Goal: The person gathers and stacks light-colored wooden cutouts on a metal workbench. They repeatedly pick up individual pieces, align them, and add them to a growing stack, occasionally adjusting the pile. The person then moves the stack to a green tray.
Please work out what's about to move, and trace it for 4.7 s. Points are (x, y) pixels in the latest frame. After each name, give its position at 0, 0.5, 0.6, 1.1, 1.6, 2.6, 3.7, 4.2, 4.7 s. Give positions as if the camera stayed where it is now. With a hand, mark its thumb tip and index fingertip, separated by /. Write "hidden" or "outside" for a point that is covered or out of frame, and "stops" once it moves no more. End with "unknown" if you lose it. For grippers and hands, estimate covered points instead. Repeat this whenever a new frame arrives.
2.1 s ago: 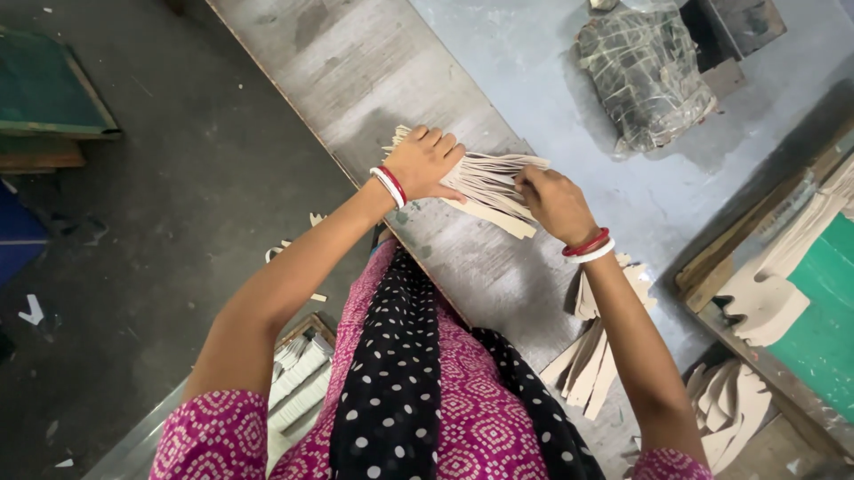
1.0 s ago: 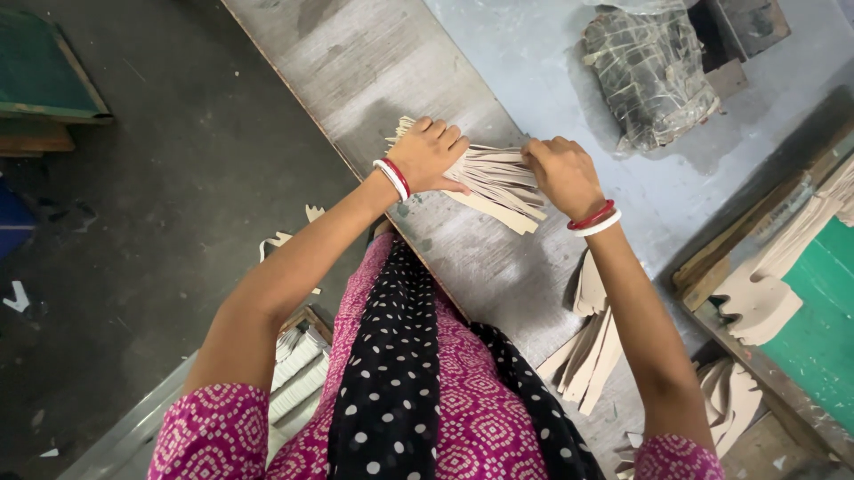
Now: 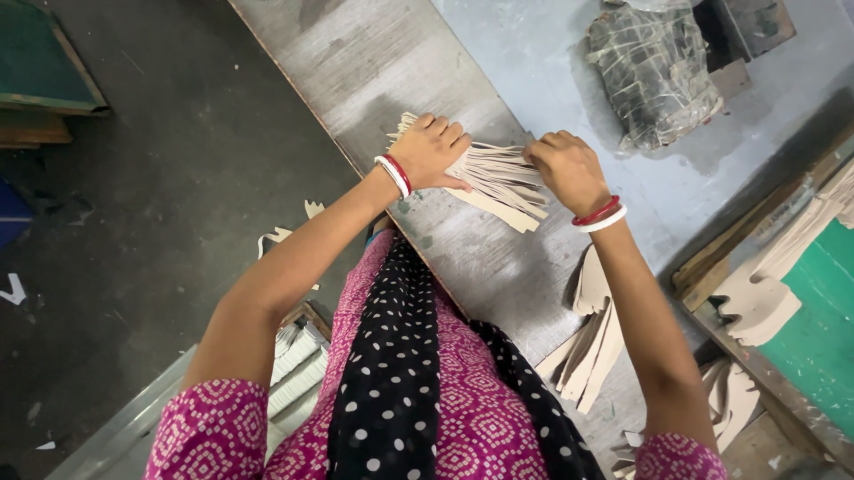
bunch of beige cutouts: (470, 169) (468, 169) (468, 169) (467, 169) (466, 169) (468, 178) (475, 171) (478, 173) (492, 163)
left hand: (468, 191)/(459, 142) (467, 192)/(458, 141) (467, 191)/(457, 141) (466, 191)/(458, 142) (466, 190)/(458, 140) (465, 199)/(478, 145) (474, 194)/(478, 138) stops

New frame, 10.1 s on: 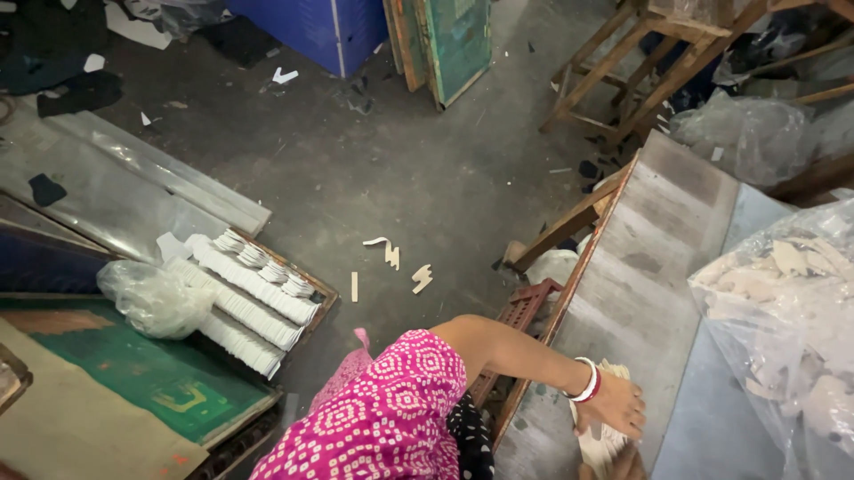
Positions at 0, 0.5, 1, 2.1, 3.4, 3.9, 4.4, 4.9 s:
left hand: (573, 429)/(639, 437) (576, 427)/(641, 435) (580, 421)/(642, 422) (580, 415)/(636, 422) (574, 424)/(631, 431) (580, 424)/(633, 426) (575, 420)/(627, 422) (577, 422)/(626, 421)

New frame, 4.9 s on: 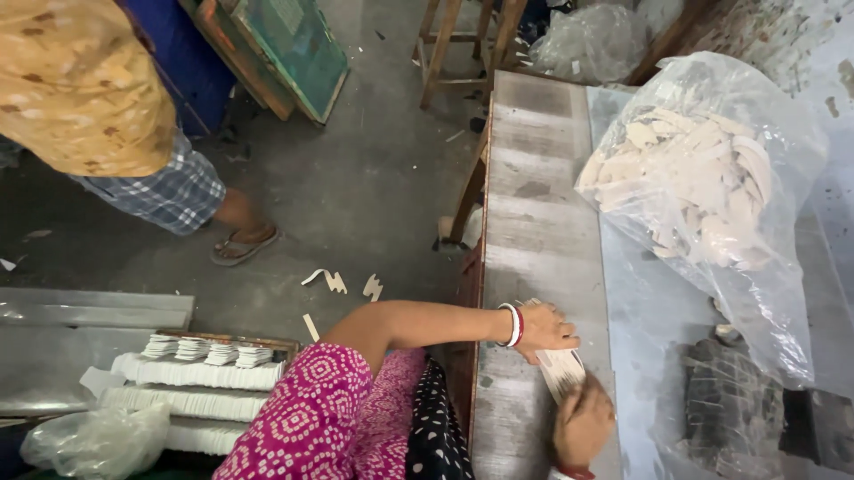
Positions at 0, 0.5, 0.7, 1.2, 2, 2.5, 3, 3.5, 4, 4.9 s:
left hand: (534, 362)/(572, 342) (536, 362)/(572, 343) (534, 361)/(570, 344) (530, 359)/(566, 334) (535, 381)/(567, 342) (517, 373)/(555, 339) (525, 376)/(553, 345) (516, 363)/(549, 340) (514, 357)/(549, 339) (513, 351)/(552, 336)
right hand: (575, 387)/(589, 372) (554, 378)/(599, 366) (553, 377)/(595, 365) (550, 387)/(587, 383) (529, 374)/(552, 362) (527, 362)/(552, 365) (532, 378)/(560, 367) (546, 387)/(581, 379) (540, 382)/(576, 373) (542, 382)/(580, 380)

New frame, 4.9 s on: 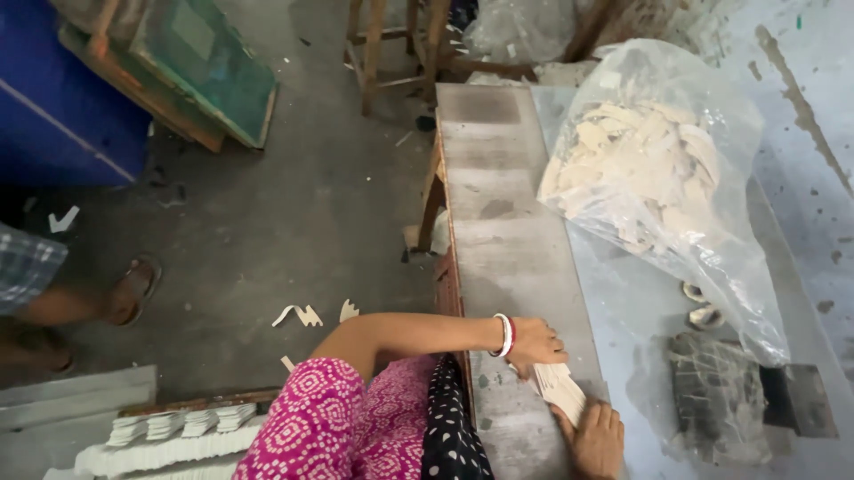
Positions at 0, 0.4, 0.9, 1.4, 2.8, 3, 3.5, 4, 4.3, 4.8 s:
bunch of beige cutouts: (558, 387) (551, 382) (559, 381) (635, 428) outside outside outside outside outside outside
left hand: (519, 380)/(557, 359) (522, 371)/(552, 357) (529, 369)/(559, 355) (603, 414)/(639, 401) outside outside outside outside outside outside
right hand: (555, 408)/(592, 400) (550, 401)/(586, 400) (554, 403)/(589, 399) (630, 457)/(673, 469) outside outside outside outside outside outside

